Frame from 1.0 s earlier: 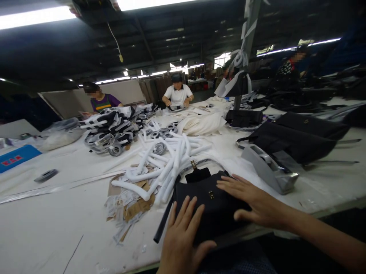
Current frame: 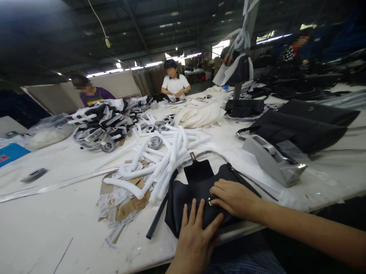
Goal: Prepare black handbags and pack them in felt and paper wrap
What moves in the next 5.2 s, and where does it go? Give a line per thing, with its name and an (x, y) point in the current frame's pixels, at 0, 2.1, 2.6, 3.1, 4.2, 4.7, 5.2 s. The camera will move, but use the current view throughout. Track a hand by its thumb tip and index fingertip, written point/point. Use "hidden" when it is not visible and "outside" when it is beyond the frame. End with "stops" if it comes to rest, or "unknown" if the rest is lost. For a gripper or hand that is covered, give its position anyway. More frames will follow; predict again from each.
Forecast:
white translucent wrapping sheet: hidden hidden hidden hidden hidden (219, 122) (205, 179)

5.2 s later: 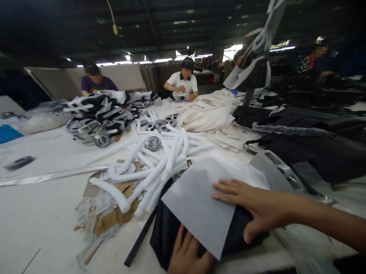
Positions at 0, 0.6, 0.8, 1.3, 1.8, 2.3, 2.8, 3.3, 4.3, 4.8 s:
black handbag with gold clasp: (206, 225) (208, 218) (204, 214) (201, 211) (205, 212) (205, 212) (205, 212) (205, 212) (201, 202) (199, 197)
white translucent wrapping sheet: (205, 199) (206, 193) (211, 188) (202, 214) (206, 215) (208, 213) (207, 215) (208, 212) (207, 205) (207, 202)
left hand: (213, 249)/(220, 238) (212, 246)/(220, 232) (211, 246)/(221, 231) (211, 254)/(217, 231) unknown
right hand: (240, 232)/(211, 190) (228, 202)/(223, 202) (220, 209)/(220, 211) (222, 262)/(196, 226) (222, 259)/(198, 227) (220, 220)/(207, 217) (224, 225)/(208, 225) (226, 222)/(209, 220) unknown

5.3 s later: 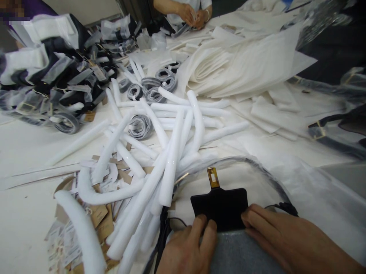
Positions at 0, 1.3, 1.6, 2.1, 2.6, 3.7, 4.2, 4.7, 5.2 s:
black handbag with gold clasp: (226, 253) outside outside outside outside outside outside outside outside
white translucent wrapping sheet: (234, 255) outside outside outside stops
left hand: (204, 233)/(212, 224) outside outside outside outside outside outside outside outside

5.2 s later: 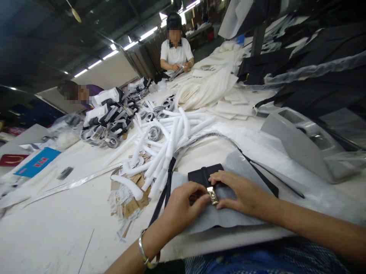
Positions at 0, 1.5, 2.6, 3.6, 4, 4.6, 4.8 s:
left hand: (209, 198)/(209, 196) (207, 192)/(210, 193) (212, 188)/(215, 187) (210, 189)/(211, 187) (205, 188)/(205, 191) (211, 190)/(211, 191) (210, 191)/(211, 192)
right hand: (216, 207)/(210, 185) (217, 206)/(206, 174) (217, 204)/(207, 174) (217, 207)/(206, 177) (217, 204)/(209, 185) (218, 204)/(212, 184) (218, 206)/(212, 188)

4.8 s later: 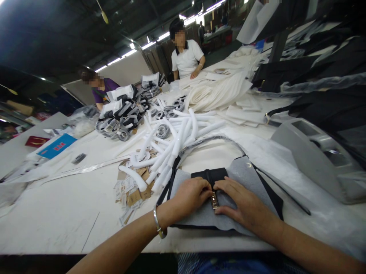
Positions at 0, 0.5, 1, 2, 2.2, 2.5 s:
left hand: (212, 192)/(212, 194) (209, 187)/(210, 190) (219, 214)/(214, 199) stops
right hand: (218, 208)/(214, 189) (218, 205)/(214, 189) (221, 204)/(213, 194) (214, 197)/(207, 198) (214, 198)/(209, 199) (210, 197)/(215, 200)

